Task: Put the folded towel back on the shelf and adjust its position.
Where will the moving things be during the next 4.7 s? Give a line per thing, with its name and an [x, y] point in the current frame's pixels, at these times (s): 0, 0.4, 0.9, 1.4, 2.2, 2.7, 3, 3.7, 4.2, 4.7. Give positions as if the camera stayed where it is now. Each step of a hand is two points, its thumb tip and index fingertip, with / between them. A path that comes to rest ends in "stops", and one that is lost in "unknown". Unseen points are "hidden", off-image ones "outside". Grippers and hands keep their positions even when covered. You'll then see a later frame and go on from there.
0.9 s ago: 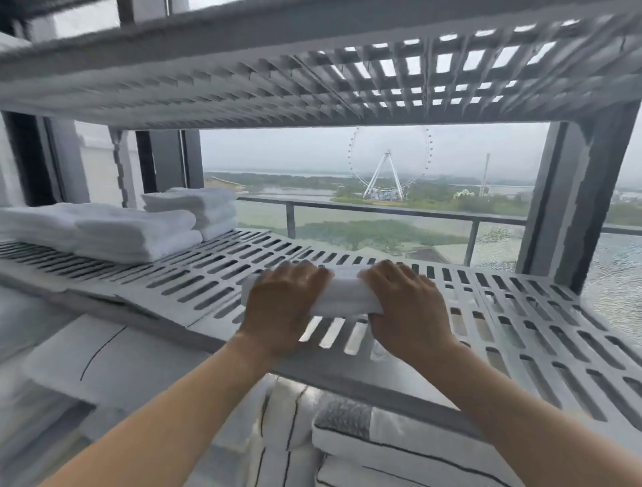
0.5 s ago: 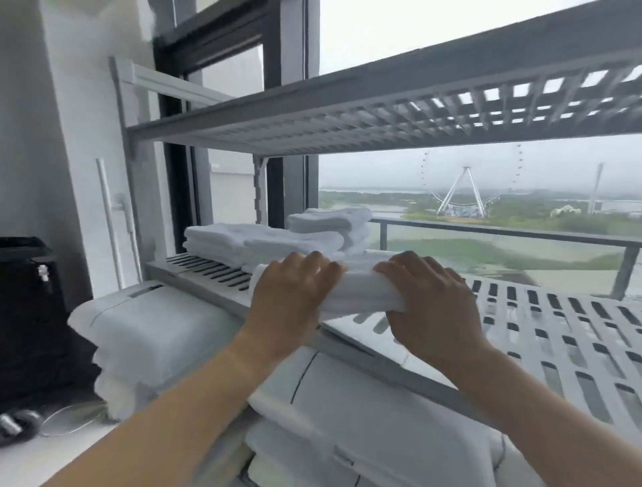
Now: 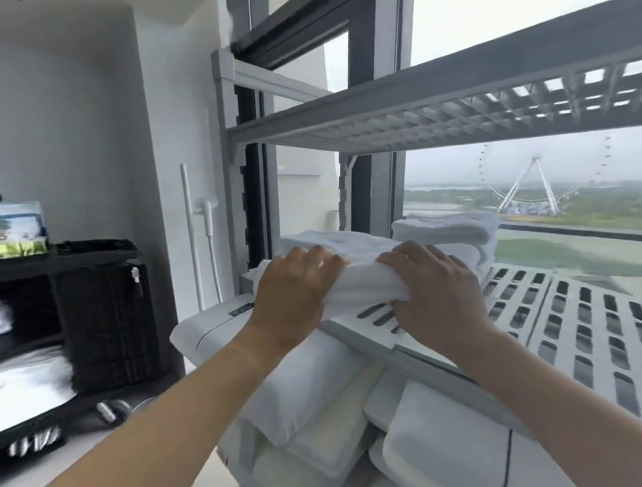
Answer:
folded white towel: [353, 282] [311, 225] [305, 205] [327, 196] [352, 204] [358, 227] [358, 226] [363, 226] [360, 226] [358, 227]
left hand: [303, 296]/[331, 266] [277, 231]/[294, 210] [283, 205]/[297, 192] [311, 202]/[320, 188] [337, 206]/[346, 196] [351, 237]/[353, 224] [350, 238]/[354, 227] [352, 231]/[357, 225] [344, 229]/[354, 222] [343, 238]/[351, 228]
right hand: [403, 306]/[386, 269] [340, 234]/[328, 213] [328, 214]/[320, 197] [342, 204]/[338, 191] [365, 208]/[363, 197] [363, 239]/[365, 227] [359, 238]/[363, 227] [373, 241]/[370, 227] [376, 231]/[372, 224] [373, 236]/[367, 230]

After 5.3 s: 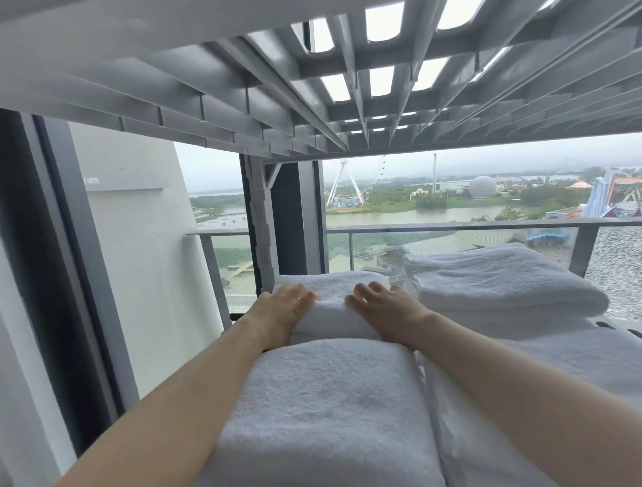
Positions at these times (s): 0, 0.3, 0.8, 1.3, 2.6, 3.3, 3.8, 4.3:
left hand: [307, 341]/[318, 297] [290, 319]/[315, 293] [317, 327]/[317, 293] [307, 333]/[321, 297] [297, 334]/[322, 295] [295, 327]/[324, 292] [302, 333]/[322, 292] [330, 307]/[332, 293]
right hand: [371, 318]/[350, 296] [375, 320]/[357, 302] [360, 278]/[360, 278] [362, 336]/[342, 300] [372, 337]/[351, 295] [357, 334]/[331, 301] [356, 336]/[334, 299] [346, 290]/[341, 284]

